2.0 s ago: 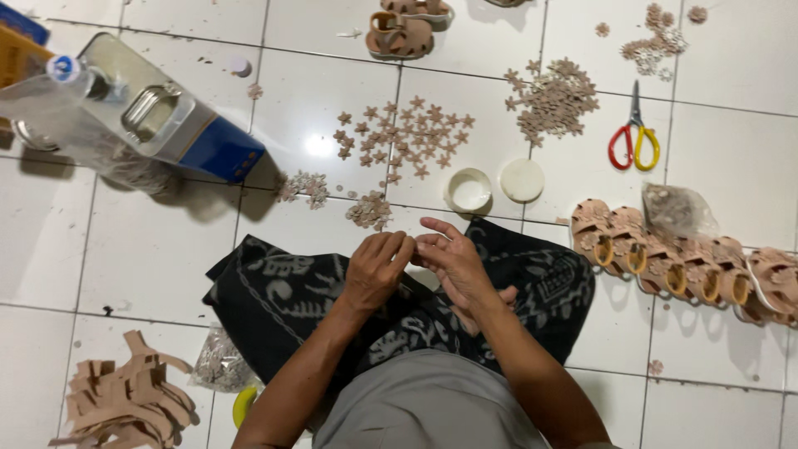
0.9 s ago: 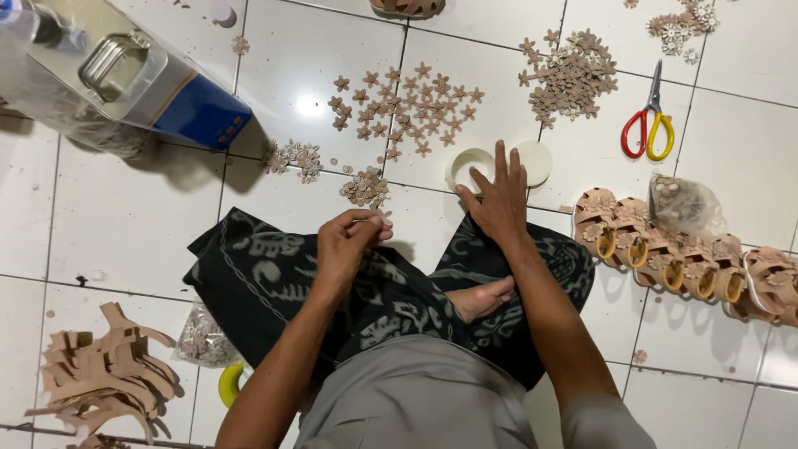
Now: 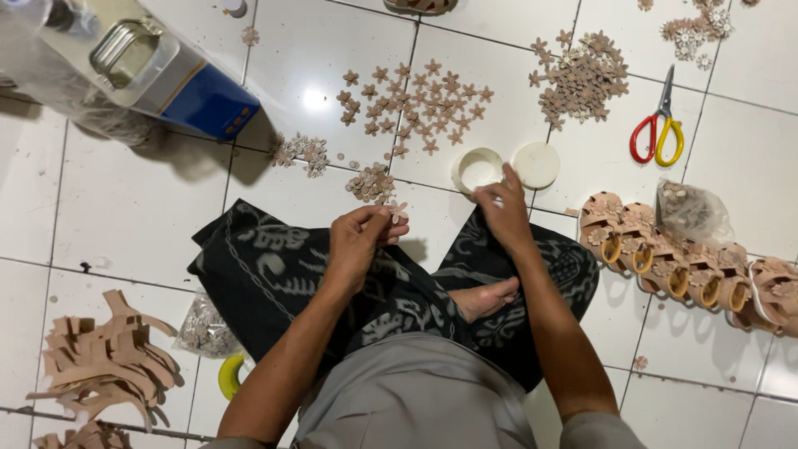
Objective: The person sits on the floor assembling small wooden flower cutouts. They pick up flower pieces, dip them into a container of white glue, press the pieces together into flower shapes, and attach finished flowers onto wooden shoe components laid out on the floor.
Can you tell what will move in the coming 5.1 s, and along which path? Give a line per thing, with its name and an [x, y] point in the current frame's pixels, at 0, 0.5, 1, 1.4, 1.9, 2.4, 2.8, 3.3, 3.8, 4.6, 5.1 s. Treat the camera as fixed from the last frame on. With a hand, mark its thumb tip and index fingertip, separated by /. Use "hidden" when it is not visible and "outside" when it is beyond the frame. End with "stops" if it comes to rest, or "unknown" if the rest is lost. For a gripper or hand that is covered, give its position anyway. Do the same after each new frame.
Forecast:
small tan flower cutout: [398, 211] [428, 210] [431, 213] [428, 214] [428, 215] [418, 217] [421, 214] [423, 215] [390, 223] [368, 216] [369, 216]
left hand: [385, 209]/[397, 209] [415, 207]/[427, 209] [419, 213]/[433, 211] [417, 213]/[432, 214] [412, 211]/[426, 215] [406, 214]/[419, 218] [408, 211]/[421, 215] [415, 215]/[427, 216] [377, 222]/[389, 223] [353, 213]/[368, 216] [356, 215]/[370, 216]
right hand: [478, 184]/[471, 189] [443, 232]/[444, 216] [436, 232]/[431, 216] [434, 234]/[430, 219] [482, 200]/[488, 186] [454, 183]/[472, 171] [459, 220]/[460, 206] [432, 238]/[424, 217] [437, 223]/[445, 200] [384, 180]/[381, 156] [399, 176]/[393, 155]

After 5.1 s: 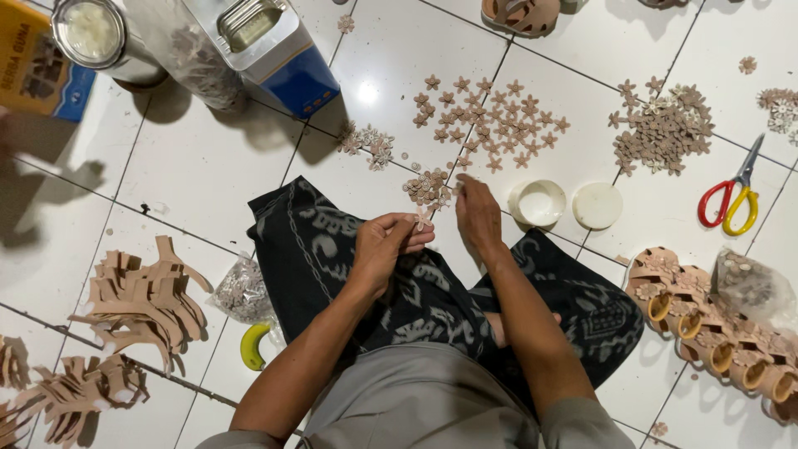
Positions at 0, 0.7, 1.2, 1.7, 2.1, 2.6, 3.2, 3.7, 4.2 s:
small tan flower cutout: [421, 220] [436, 213] [462, 223] [472, 234] [470, 240] [469, 249] [468, 253] stops
tiny tan flower center piece: hidden [474, 201] [466, 224] [472, 233] [471, 240] [469, 248] [468, 252] stops
left hand: [410, 216]/[422, 220] [423, 211]/[435, 215] [451, 218]/[464, 218] [456, 228]/[472, 231] [460, 235]/[473, 238] [461, 239]/[462, 243] [459, 244]/[461, 249] [462, 252]/[465, 253] [460, 250]/[465, 254]
right hand: [457, 187]/[457, 165] [478, 192]/[494, 178] [476, 225]/[501, 204] [473, 245]/[504, 220] [478, 241]/[504, 205] [478, 248]/[500, 210] [482, 245]/[495, 210] [483, 245]/[501, 212] [484, 251]/[503, 219]

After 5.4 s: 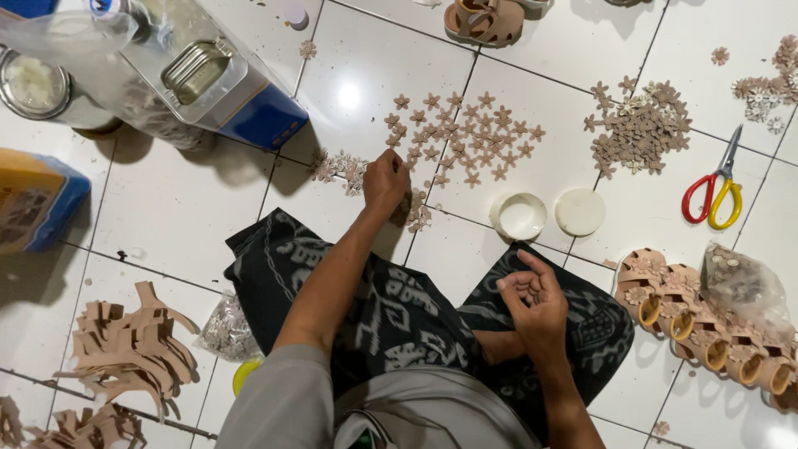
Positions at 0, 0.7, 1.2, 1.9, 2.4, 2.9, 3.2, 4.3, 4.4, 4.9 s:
small tan flower cutout: hidden hidden hidden hidden [411, 218] [443, 230] [480, 243] [474, 254] [473, 255] [461, 251]
left hand: [408, 159]/[404, 158] [378, 148]/[378, 156] [360, 171]/[356, 164] [355, 180]/[353, 187] [400, 217]/[400, 218] [431, 230]/[435, 235] [451, 236]/[452, 230] [460, 251]/[475, 254] [459, 250]/[473, 256] [446, 245]/[461, 253]
right hand: [501, 284]/[519, 254] [501, 279]/[516, 252] [499, 262]/[512, 235] [491, 227]/[510, 211] [502, 241]/[510, 236] [473, 247]/[490, 218] [494, 249]/[512, 219] [472, 276]/[472, 262] [471, 277]/[472, 262] [509, 252]/[521, 238]

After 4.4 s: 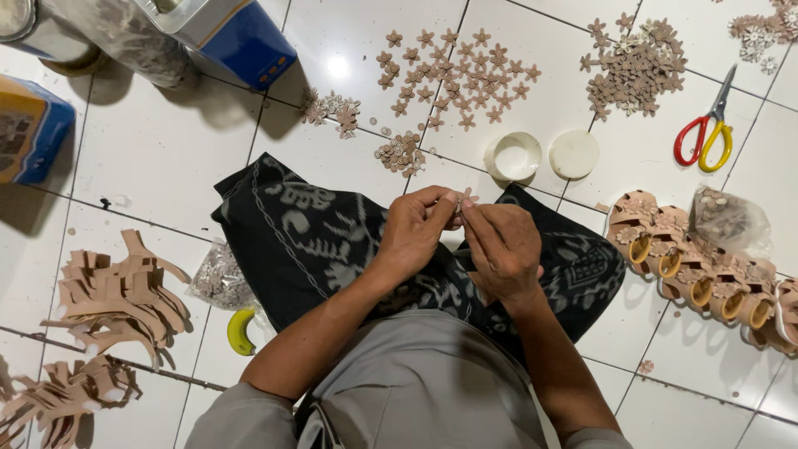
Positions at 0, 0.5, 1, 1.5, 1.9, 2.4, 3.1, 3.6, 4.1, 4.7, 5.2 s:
small tan flower cutout: [468, 198] [455, 199] [440, 201] [448, 198] [454, 200] [454, 203] [408, 187] [390, 188] [423, 190] [441, 198] [444, 198]
left hand: [454, 195]/[468, 203] [440, 193]/[455, 202] [427, 196]/[441, 205] [434, 191]/[449, 200] [441, 194]/[457, 201] [444, 200]/[459, 208] [391, 182]/[409, 187] [374, 182]/[392, 190] [407, 185]/[426, 192] [427, 192]/[447, 197] [429, 193]/[450, 199]
right hand: [466, 220]/[467, 202] [503, 199]/[515, 184] [485, 169]/[505, 159] [498, 214]/[503, 202] [460, 220]/[457, 201] [459, 226]/[454, 204] [461, 191]/[472, 164] [431, 151]/[423, 130] [459, 203]/[481, 169] [458, 201]/[478, 176] [452, 210]/[475, 184]

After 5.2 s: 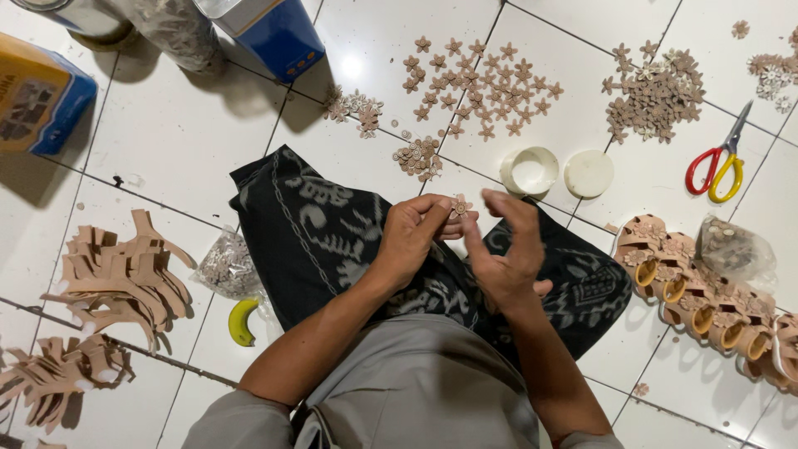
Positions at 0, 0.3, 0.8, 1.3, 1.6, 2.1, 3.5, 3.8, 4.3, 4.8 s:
small tan flower cutout: [460, 206] [461, 209] [455, 217] [459, 221] [462, 227] hidden [392, 72] stops
tiny tan flower center piece: [460, 206] [460, 209] [458, 215] [456, 221] [458, 226] hidden hidden hidden hidden hidden
left hand: [446, 199]/[466, 207] [426, 194]/[456, 209] [438, 209]/[463, 219] [438, 210]/[462, 220] [443, 217]/[447, 222] [446, 225]/[447, 222] [384, 70]/[383, 67] [381, 66]/[376, 92] [354, 90]/[353, 104] [372, 118]/[364, 102]
right hand: [468, 218]/[496, 194] [478, 211]/[501, 177] [459, 216]/[483, 185] [470, 222]/[493, 192] [470, 224]/[488, 191] [457, 231]/[480, 193] [475, 245]/[485, 224] [474, 240]/[484, 219] [472, 226]/[485, 202] [472, 226]/[482, 205]

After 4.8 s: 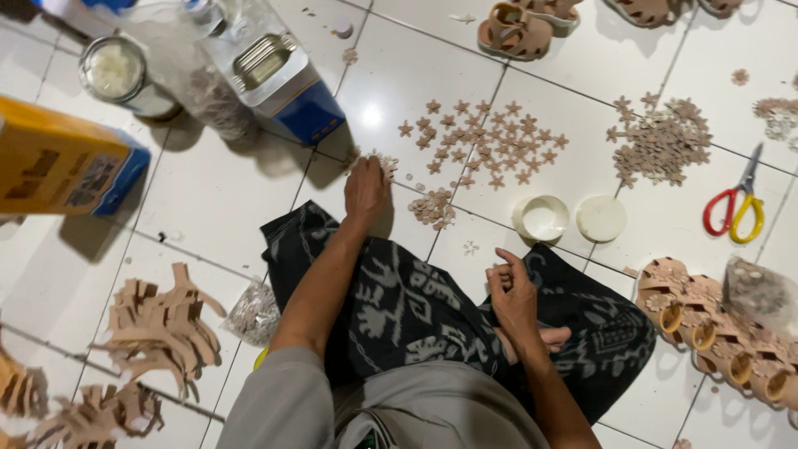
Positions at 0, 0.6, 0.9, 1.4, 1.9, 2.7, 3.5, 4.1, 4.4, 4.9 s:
bunch of pale flower cutouts: [385, 166] [385, 166] [385, 166] [377, 161] [378, 166] [454, 226] [469, 224] [467, 228] [470, 227] [474, 226]
left hand: [388, 171]/[381, 158] [399, 170]/[387, 158] [395, 159]/[387, 159] [381, 166]/[375, 156] [389, 167]/[377, 167] [465, 220]/[456, 209] [469, 211]/[465, 202] [461, 216]/[463, 210] [466, 219]/[466, 217] [462, 235]/[466, 232]
right hand: [488, 270]/[497, 249] [483, 266]/[494, 244] [484, 263]/[496, 240] [490, 263]/[497, 241] [486, 268]/[496, 246] [457, 215]/[479, 177] [475, 214]/[492, 186] [479, 208]/[492, 180] [472, 223]/[489, 193] [523, 220]/[540, 200]

